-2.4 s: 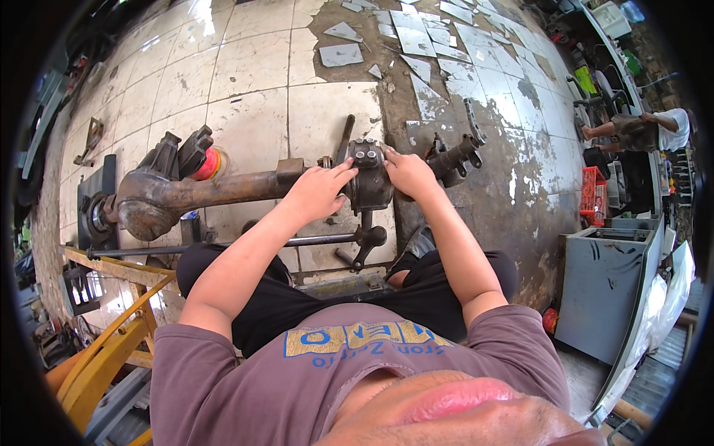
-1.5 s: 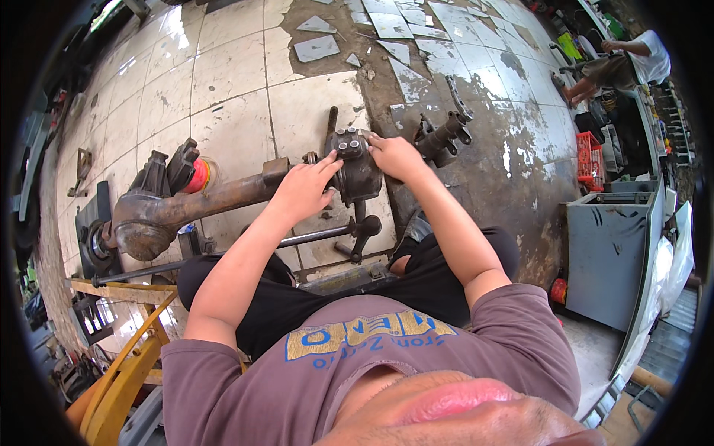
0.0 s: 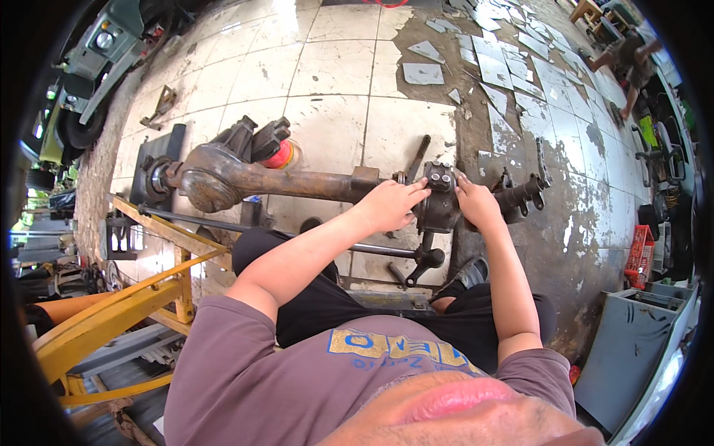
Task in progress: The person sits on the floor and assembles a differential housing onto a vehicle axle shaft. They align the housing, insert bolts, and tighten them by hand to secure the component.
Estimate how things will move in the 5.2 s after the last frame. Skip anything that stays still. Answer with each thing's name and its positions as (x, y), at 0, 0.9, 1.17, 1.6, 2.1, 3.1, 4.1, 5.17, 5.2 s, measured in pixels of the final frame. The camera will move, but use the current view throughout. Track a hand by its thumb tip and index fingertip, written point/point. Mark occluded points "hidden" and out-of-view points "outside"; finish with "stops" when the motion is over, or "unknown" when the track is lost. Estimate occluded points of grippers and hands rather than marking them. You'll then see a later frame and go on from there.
small piece of sandpaper: (457, 174) (457, 175) (456, 177) (458, 179) (458, 181) (462, 178) (471, 166) (461, 178) (465, 181)
left hand: (408, 217)/(426, 192) (408, 217)/(425, 191) (407, 216)/(424, 190) (408, 218)/(424, 192) (407, 218)/(424, 192) (408, 218)/(425, 192) (409, 217)/(427, 191) (226, 145)/(230, 131) (226, 146)/(230, 132)
right hand: (456, 187)/(455, 178) (458, 190)/(458, 188) (457, 187)/(457, 182) (458, 190)/(459, 188) (457, 189)/(458, 184) (467, 185)/(467, 182) (472, 178)/(472, 170) (466, 182)/(467, 178) (466, 183)/(468, 178)

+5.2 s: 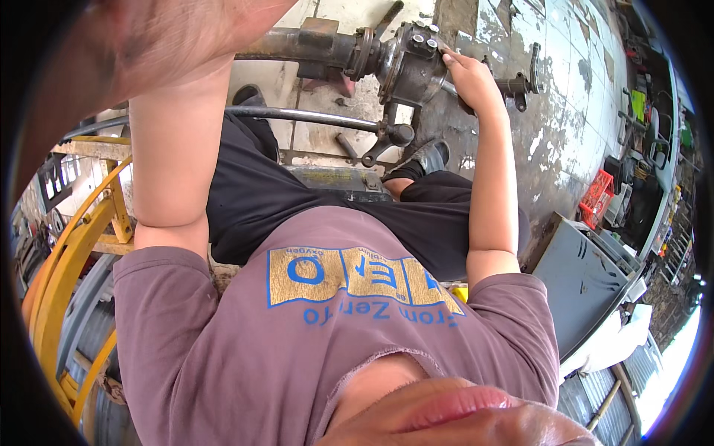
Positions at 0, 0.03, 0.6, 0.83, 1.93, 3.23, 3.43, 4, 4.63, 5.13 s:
left hand: (135, 16)/outside (135, 17)/(143, 1) outside outside (388, 70)/(394, 61) (390, 68)/(397, 58) (387, 71)/(395, 60) (378, 74)/(392, 60) stops
right hand: (451, 56)/(451, 52) (451, 56)/(452, 53) (452, 62)/(455, 57) (444, 61)/(445, 55) (434, 64)/(435, 52) (439, 62)/(440, 51) (438, 66)/(437, 57) (435, 67)/(432, 59) stops

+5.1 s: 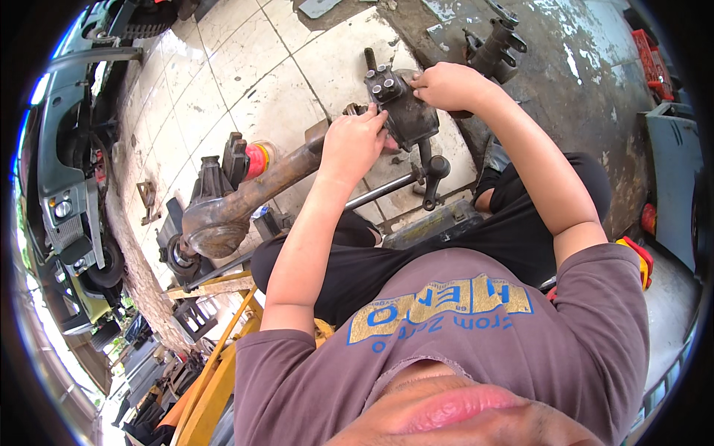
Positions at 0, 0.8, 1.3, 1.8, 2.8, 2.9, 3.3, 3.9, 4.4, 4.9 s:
left hand: (382, 133)/(383, 115) (384, 135)/(384, 113) (383, 140)/(381, 115) (386, 138)/(384, 114) (391, 135)/(386, 114) stops

